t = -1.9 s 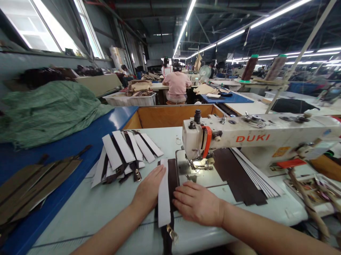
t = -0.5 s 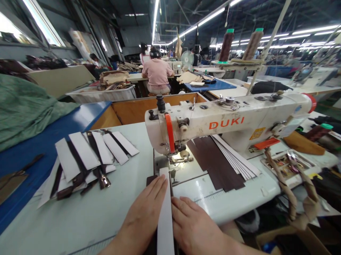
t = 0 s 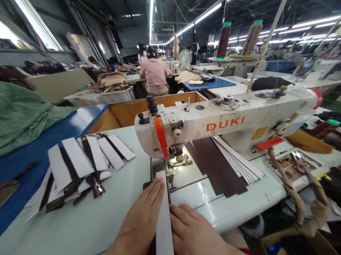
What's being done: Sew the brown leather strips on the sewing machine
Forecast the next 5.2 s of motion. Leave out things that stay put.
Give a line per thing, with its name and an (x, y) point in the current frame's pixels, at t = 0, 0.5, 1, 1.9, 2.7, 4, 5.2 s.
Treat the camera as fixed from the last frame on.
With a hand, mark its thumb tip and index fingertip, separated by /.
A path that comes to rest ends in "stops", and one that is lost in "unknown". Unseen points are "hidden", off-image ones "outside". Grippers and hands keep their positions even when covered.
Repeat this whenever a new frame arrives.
zipper with brown and white leather strips: (163, 216) (163, 213) (163, 211) (164, 220) (163, 230) (168, 209) (166, 201)
left hand: (154, 206)/(165, 187) (155, 206)/(165, 188) (155, 206)/(166, 187) (153, 203)/(166, 187) (153, 202)/(167, 187) (163, 180)/(173, 171) outside/(179, 235)
right hand: (164, 247)/(162, 230) (166, 239)/(162, 230) (165, 238)/(162, 229) (163, 245)/(162, 231) (164, 215)/(166, 216) (168, 192)/(171, 194) (189, 232)/(180, 228)

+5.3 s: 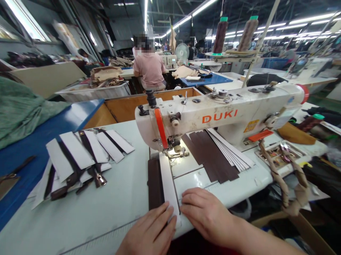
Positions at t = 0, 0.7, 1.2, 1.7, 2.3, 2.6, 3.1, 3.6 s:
zipper with brown and white leather strips: (165, 187) (165, 186) (165, 186) (165, 186) (164, 187) (164, 186) (163, 173) (159, 159)
left hand: (166, 234)/(177, 222) (163, 235)/(177, 227) (164, 235)/(177, 227) (165, 236)/(177, 226) (163, 234)/(175, 224) (164, 233)/(175, 225) (166, 203)/(174, 195) (163, 173)/(168, 166)
right hand: (187, 214)/(179, 214) (189, 220)/(181, 217) (189, 219)/(180, 218) (191, 220)/(180, 219) (183, 222)/(180, 226) (181, 223)/(178, 226) (177, 194)/(178, 199) (171, 169)/(172, 171)

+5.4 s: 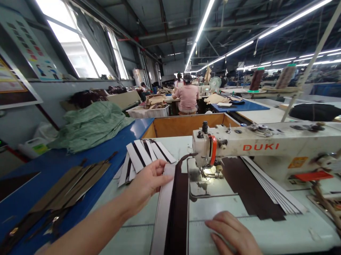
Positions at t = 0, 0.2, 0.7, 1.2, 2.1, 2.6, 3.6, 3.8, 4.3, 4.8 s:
zipper with brown and white leather strips: (171, 209) (181, 218) (183, 201) (190, 202) (192, 200) (192, 200) (192, 200) (192, 200) (192, 200) (187, 211)
brown leather strip with white backing: hidden hidden hidden hidden (238, 190) (237, 188) (216, 225) (202, 222) (194, 224) (193, 215)
left hand: (176, 181)/(173, 172) (178, 190)/(174, 179) (175, 159)/(174, 156) (184, 165)/(184, 160) (180, 202)/(184, 194) (179, 205)/(181, 195) (218, 228)/(219, 233) (206, 218)/(198, 222) (186, 200)/(194, 191) (186, 195)/(194, 187)
right hand: (213, 232)/(202, 218) (195, 229)/(187, 208) (196, 224)/(187, 210) (214, 197)/(208, 187) (233, 172)/(235, 167) (232, 169)/(235, 164) unknown

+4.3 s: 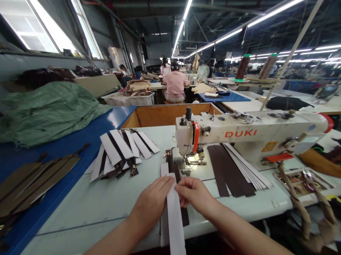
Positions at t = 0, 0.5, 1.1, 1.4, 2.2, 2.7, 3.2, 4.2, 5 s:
zipper with brown and white leather strips: (166, 198) (167, 201) (169, 205) (176, 212) (179, 196) (179, 193) (179, 194) (179, 211) (185, 190)
brown leather strip with white backing: (174, 212) (174, 203) (172, 207) (179, 213) (181, 201) (182, 199) (182, 200) (184, 214) (188, 197)
left hand: (166, 190)/(175, 180) (168, 185)/(176, 176) (168, 190)/(177, 176) (173, 197)/(184, 185) (175, 192)/(185, 180) (176, 191)/(184, 179) (176, 191)/(184, 179) (177, 189)/(185, 180) (184, 176)/(190, 169)
right hand: (172, 184)/(175, 194) (180, 234)/(175, 201) (177, 207)/(177, 201) (186, 219)/(183, 211) (184, 221)/(181, 209) (182, 222)/(181, 210) (182, 222)/(181, 211) (188, 199)/(187, 200) (187, 183)/(191, 186)

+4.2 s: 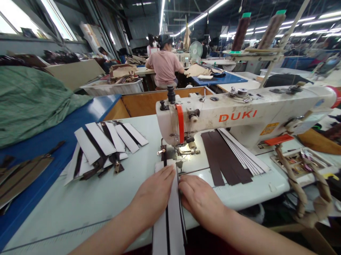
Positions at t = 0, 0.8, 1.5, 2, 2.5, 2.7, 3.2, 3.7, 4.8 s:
zipper with brown and white leather strips: (167, 212) (174, 191) (174, 189) (175, 190) (174, 181) stops
brown leather strip with white backing: (175, 210) (180, 191) (180, 189) (182, 190) (181, 182) stops
left hand: (167, 184)/(177, 173) (174, 170)/(182, 160) (175, 166)/(182, 158) (176, 171)/(182, 160) (173, 223)/(188, 217) (173, 224)/(188, 216) (180, 226)/(191, 218) (180, 230)/(191, 220) (182, 227)/(192, 219)
right hand: (179, 194)/(178, 195) (178, 177)/(183, 179) (179, 172)/(182, 176) (183, 177)/(182, 176) (200, 213)/(192, 211) stops

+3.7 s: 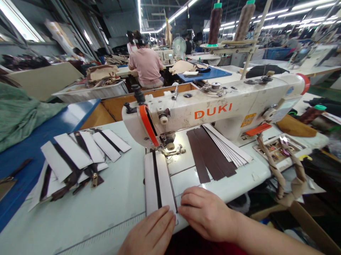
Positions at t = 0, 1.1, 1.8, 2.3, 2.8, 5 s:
brown leather strip with white backing: (165, 184) (166, 184) (165, 186) (165, 186) (164, 186) (163, 177)
right hand: (186, 218)/(178, 215) (186, 217)/(178, 215) (187, 217)/(177, 217) (187, 217)/(177, 218) (187, 218)/(177, 216) (175, 209)/(173, 210)

